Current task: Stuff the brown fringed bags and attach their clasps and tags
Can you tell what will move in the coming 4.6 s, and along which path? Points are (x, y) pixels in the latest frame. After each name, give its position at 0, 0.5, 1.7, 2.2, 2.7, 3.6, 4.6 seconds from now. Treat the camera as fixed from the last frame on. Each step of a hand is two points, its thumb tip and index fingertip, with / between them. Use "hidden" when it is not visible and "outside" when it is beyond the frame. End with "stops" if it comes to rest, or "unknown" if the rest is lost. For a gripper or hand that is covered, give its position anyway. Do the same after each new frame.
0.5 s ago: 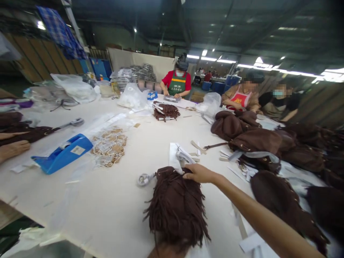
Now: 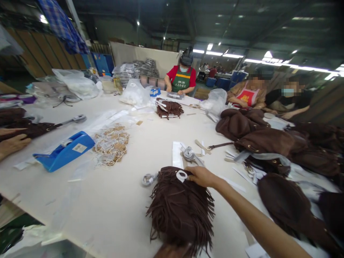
brown fringed bag: (180, 208) (179, 198) (185, 197) (186, 201) (186, 194) (190, 197) (192, 196)
right hand: (188, 180)/(184, 176) (186, 217)/(187, 191) (204, 209)/(202, 211) (211, 210)/(199, 197) (204, 209)/(196, 202) (217, 205)/(216, 193) (216, 213)/(209, 197)

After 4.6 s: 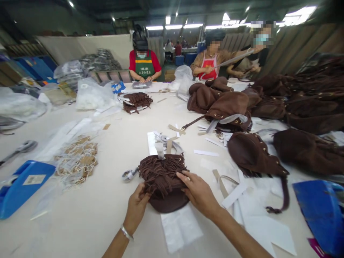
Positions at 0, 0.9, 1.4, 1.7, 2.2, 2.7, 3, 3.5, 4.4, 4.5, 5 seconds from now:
brown fringed bag: (164, 181) (162, 183) (160, 186) (160, 186) (162, 187) (163, 188) (166, 183) (164, 183) (170, 185) stops
left hand: (151, 191)/(151, 186) (151, 195)/(149, 189) (149, 202)/(148, 191) (148, 205)/(153, 194) (146, 206)/(153, 200) (148, 204)/(151, 197) (146, 203)/(146, 197) (148, 204)/(146, 193) (150, 205)/(151, 203) (147, 205)/(149, 203) (175, 205)/(180, 190)
right hand: (187, 187)/(179, 176) (180, 195)/(175, 193) (173, 191)/(166, 189) (174, 198)/(171, 199) (177, 206)/(172, 208) (166, 156)/(169, 160) (176, 145)/(177, 153) (181, 169)/(179, 163) (188, 197)/(185, 199) (187, 198)/(185, 200) (200, 196)/(195, 192)

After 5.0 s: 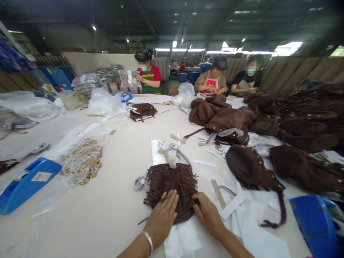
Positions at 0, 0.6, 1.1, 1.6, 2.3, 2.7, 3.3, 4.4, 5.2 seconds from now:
brown fringed bag: (172, 191) (171, 191) (170, 191) (172, 191) (172, 189) (170, 187) (167, 184) (168, 192) (170, 193)
left hand: (174, 211)/(179, 197) (180, 207)/(176, 179) (163, 193)/(160, 176) (150, 193)/(150, 183) (175, 194)/(176, 178) unknown
right hand: (199, 204)/(194, 199) (183, 191)/(178, 183) (183, 192)/(177, 183) (184, 192)/(177, 185) (193, 188)/(194, 174) unknown

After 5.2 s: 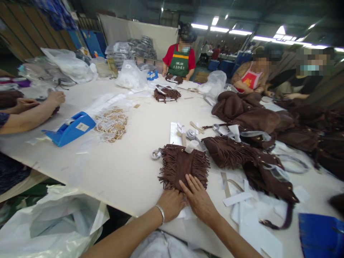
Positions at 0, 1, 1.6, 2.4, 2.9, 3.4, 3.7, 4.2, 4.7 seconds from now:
brown fringed bag: (184, 169) (181, 165) (181, 161) (179, 162) (179, 166) (180, 163) (180, 167) (184, 160) (185, 170)
left hand: (187, 203)/(185, 194) (183, 181)/(183, 171) (166, 176)/(168, 167) (171, 172)/(171, 167) (161, 181)/(165, 177) (176, 165)/(177, 155) (177, 179)/(176, 164) (178, 163)/(183, 157) (174, 176)/(177, 167)
right hand: (190, 194)/(181, 182) (164, 143)/(170, 146) (171, 139)/(172, 146) (166, 138)/(170, 146) (169, 141)/(171, 146) (170, 141)/(172, 145) (169, 141)/(172, 145) (169, 163)/(168, 156) (185, 183)/(189, 170)

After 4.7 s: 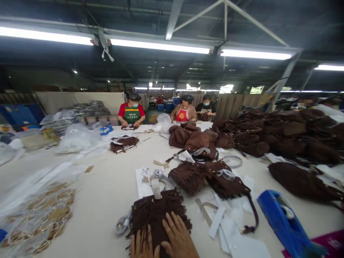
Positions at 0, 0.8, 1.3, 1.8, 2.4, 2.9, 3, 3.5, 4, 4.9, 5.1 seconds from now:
left hand: (151, 243)/(149, 226) (154, 246)/(146, 225) (154, 248)/(148, 227) (144, 256)/(131, 239) (166, 230)/(165, 211) (166, 237)/(175, 220) (165, 237)/(176, 221) (167, 236)/(176, 221) (180, 244)/(181, 224) (176, 232)/(175, 222) (173, 228)/(175, 221)
right hand: (163, 243)/(160, 222) (162, 231)/(160, 235) (146, 223)/(138, 207) (157, 234)/(155, 220) (175, 244)/(170, 223) (166, 187)/(168, 190) (166, 185)/(166, 188) (181, 215)/(179, 197) (191, 229)/(182, 218) (187, 234)/(183, 227) (188, 237)/(184, 230)

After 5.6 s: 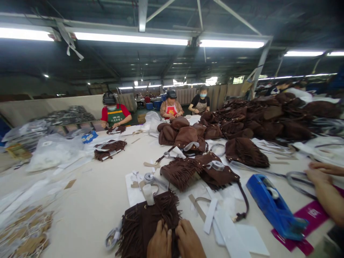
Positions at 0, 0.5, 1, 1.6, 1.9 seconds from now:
brown fringed bag: (149, 226) (148, 237) (151, 232) (152, 229) (149, 229)
left hand: (167, 232)/(171, 223) (168, 232)/(168, 226) (170, 231)/(170, 226) (174, 233)/(171, 226) (174, 239)/(171, 230)
right hand: (184, 242)/(175, 236) (184, 241)/(177, 236) (184, 237)/(179, 228) (192, 236)/(185, 236) (178, 218)/(173, 210)

